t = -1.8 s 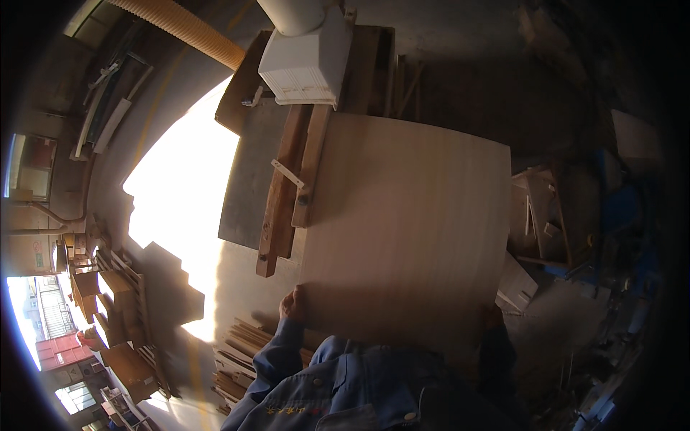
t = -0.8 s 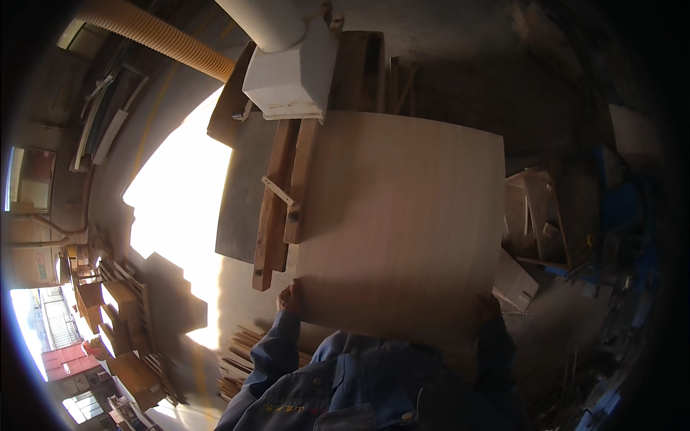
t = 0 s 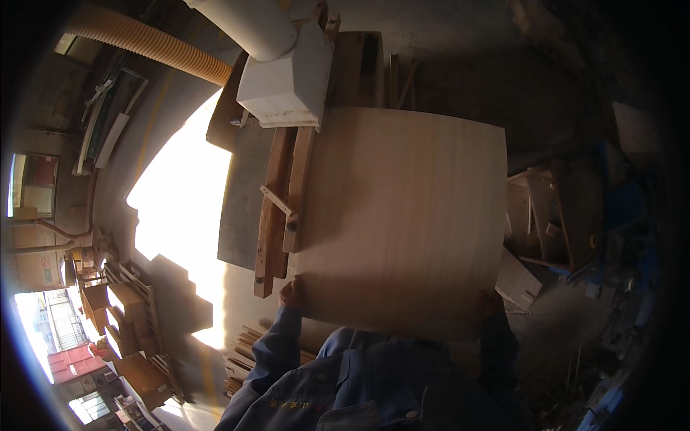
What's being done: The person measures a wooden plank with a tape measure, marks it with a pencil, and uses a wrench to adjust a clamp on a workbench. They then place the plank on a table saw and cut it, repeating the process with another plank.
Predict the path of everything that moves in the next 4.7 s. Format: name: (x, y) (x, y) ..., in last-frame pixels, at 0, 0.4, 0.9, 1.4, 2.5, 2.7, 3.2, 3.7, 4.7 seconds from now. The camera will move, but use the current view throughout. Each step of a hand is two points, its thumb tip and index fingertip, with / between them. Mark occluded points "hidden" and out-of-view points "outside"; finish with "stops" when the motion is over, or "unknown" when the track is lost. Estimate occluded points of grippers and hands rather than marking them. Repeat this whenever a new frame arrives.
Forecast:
large pale wooden panel: (403, 219) (402, 213) (398, 208) (397, 200) (399, 183) (401, 178) (400, 171) (402, 160) (403, 143)
left hand: (297, 276)/(303, 284) (305, 298)/(317, 303) (336, 296)/(355, 295) (336, 286)/(355, 281) (338, 265)/(349, 261) (341, 261)/(351, 256) (333, 252)/(349, 245) (338, 242)/(351, 236) (344, 224)/(357, 223)
right hand: (478, 292)/(480, 288) (480, 287)/(479, 283) (477, 279)/(478, 279) (477, 271)/(480, 268) (478, 249)/(479, 247) (478, 245)/(479, 243) (480, 236)/(479, 234) (483, 227)/(484, 224) (489, 214)/(488, 212)

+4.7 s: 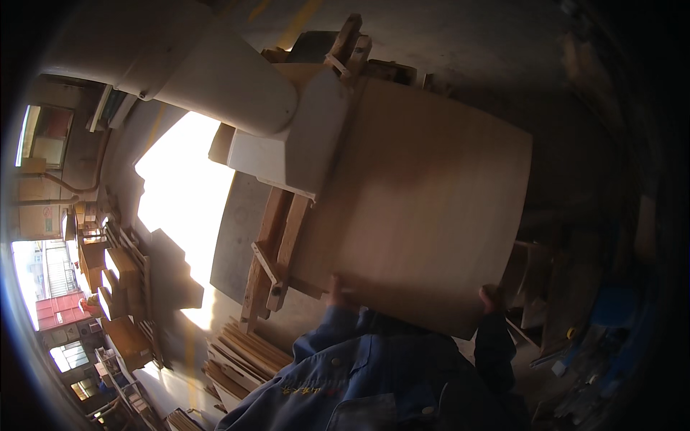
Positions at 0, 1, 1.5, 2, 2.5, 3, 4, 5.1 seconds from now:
large pale wooden panel: (412, 200) (422, 186) (418, 174) (417, 168) (410, 164) (410, 153) (412, 135) (441, 140)
thin wooden strip: hidden (366, 85) (362, 84) (353, 123) (350, 131) (352, 127) (354, 122) (427, 94)
left hand: (332, 275)/(346, 274) (343, 260)/(358, 261) (346, 254)/(360, 270) (351, 256)/(362, 258) (351, 250)/(361, 250) (355, 242)/(366, 243) (361, 221)/(372, 220) (368, 203)/(378, 204)
right hand: (477, 291)/(478, 286) (506, 265)/(502, 260) (492, 139)/(495, 129) (388, 64)/(393, 53) (382, 60)/(386, 56) (379, 51)/(382, 49) (375, 41)/(377, 42) outside

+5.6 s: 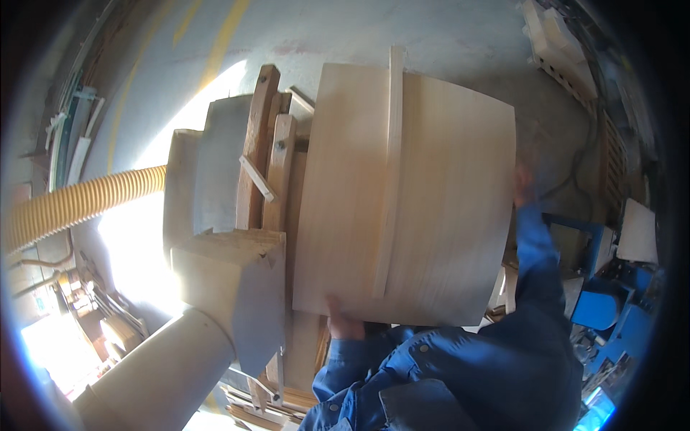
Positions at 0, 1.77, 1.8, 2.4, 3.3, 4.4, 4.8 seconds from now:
large pale wooden panel: (408, 196) (523, 294) (522, 293) (532, 304) hidden (539, 304) (539, 304)
thin wooden strip: (392, 172) (525, 284) (525, 285) (540, 299) hidden (541, 301) (540, 294)
thin wooden strip: hidden (403, 141) (403, 141) (403, 141) (407, 134) (581, 288) (557, 302)
left hand: (326, 300)/(338, 287) (462, 305)/(459, 311) (461, 304)/(458, 311) (399, 227)/(396, 223) (400, 183)/(393, 175) (514, 324)/(521, 309) (493, 330)/(505, 314)
right hand: (513, 171)/(519, 169) (518, 336)/(529, 335) (519, 331)/(531, 328) (536, 305)/(541, 306) (550, 332)/(552, 336) (537, 306)/(540, 306) (532, 304)/(531, 305)

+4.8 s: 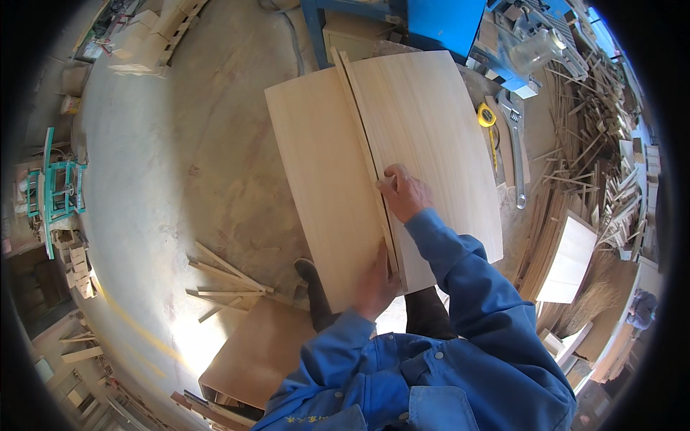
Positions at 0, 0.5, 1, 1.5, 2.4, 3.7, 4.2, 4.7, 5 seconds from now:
thin wooden strip: (373, 159) (375, 161) (373, 158) (375, 161) (380, 179) (397, 210) (397, 208) (396, 209) (412, 214)
thin wooden strip: (365, 159) (366, 163) (366, 162) (368, 165) (370, 175) (380, 209) (380, 209) (380, 205) (393, 199)
left hand: (396, 272)/(383, 243) (390, 211)/(369, 185) (394, 214)/(373, 185) (395, 215)/(375, 189) (394, 211)/(371, 183) (401, 268)/(388, 240) (401, 269)/(389, 242) (389, 256)/(373, 237) (398, 251)/(385, 240)
right hand: (382, 184)/(391, 174) (379, 181)/(390, 186) (377, 171)/(389, 179) (354, 93)/(367, 109) (410, 246)/(412, 247) (389, 135)/(402, 145) (392, 126)/(402, 145) (397, 120)/(402, 138) (409, 137)/(417, 140)

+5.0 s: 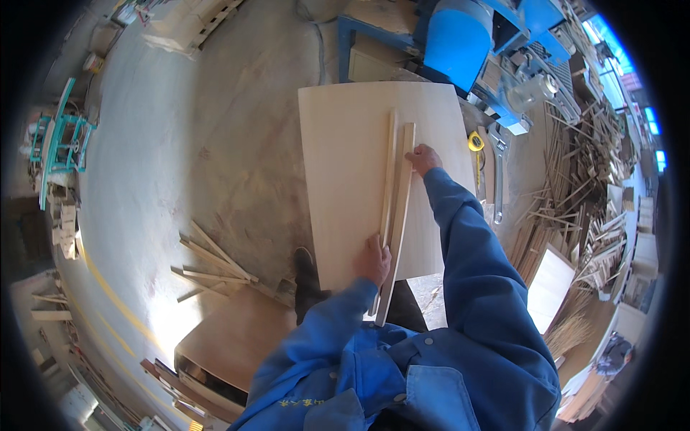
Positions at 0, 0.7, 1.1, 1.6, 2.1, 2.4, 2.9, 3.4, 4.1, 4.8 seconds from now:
thin wooden strip: (401, 221) (402, 214) (385, 193) (362, 232) (340, 216) (310, 235) (299, 353) (299, 398) (278, 355) (264, 378)
thin wooden strip: (385, 210) (201, 263) stops
yellow tape measure: (475, 142) (475, 142) (475, 142) (461, 142) (486, 119) (429, 251) (395, 402) (428, 354) (362, 425) (355, 428)
left hand: (386, 249)/(375, 238) (344, 270)/(325, 253) (366, 283)/(362, 273) (380, 326)/(381, 323) (390, 314)/(392, 320) (383, 319)/(385, 316) (393, 380)/(393, 376) (393, 401)/(398, 397) (397, 367)/(396, 362) (363, 392)/(371, 369)
right hand: (409, 153)/(415, 157) (404, 140)/(408, 144) (430, 147)/(427, 147) (459, 148)/(458, 130) (486, 111)/(482, 101) (429, 222)/(417, 230) (395, 387)/(376, 382) (425, 346)/(424, 337) (322, 407)/(326, 406) (318, 410)/(321, 409)

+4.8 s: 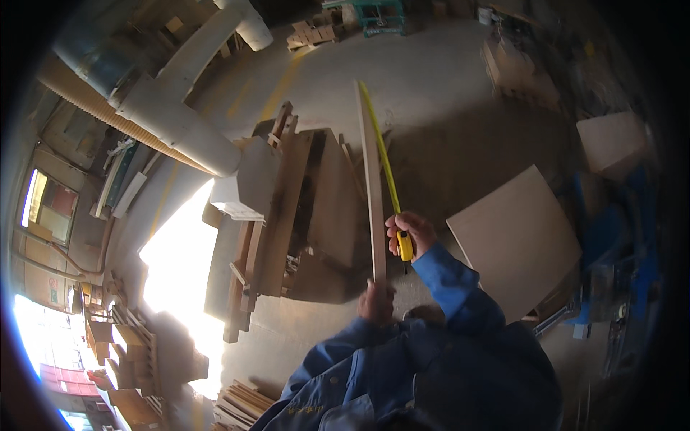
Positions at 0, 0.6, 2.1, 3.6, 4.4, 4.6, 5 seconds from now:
thin wooden strip: (374, 189) (399, 156) (392, 153) (418, 161) (392, 260) (369, 312) (325, 374)
yellow tape measure: (405, 246) (453, 301) (446, 307) (462, 273) (430, 308) (417, 315) (377, 362)
left hand: (379, 282)/(391, 289) (404, 181)/(440, 186) (399, 185)/(438, 189) (379, 264)/(402, 269) (355, 328)/(364, 325) (348, 366)/(356, 364) (318, 400)/(333, 397)
right hand: (399, 217)/(393, 225) (453, 268)/(447, 255) (454, 274)/(450, 254) (472, 241)/(461, 238) (414, 290)/(414, 298) (402, 303)/(401, 310) (361, 358)/(363, 362)

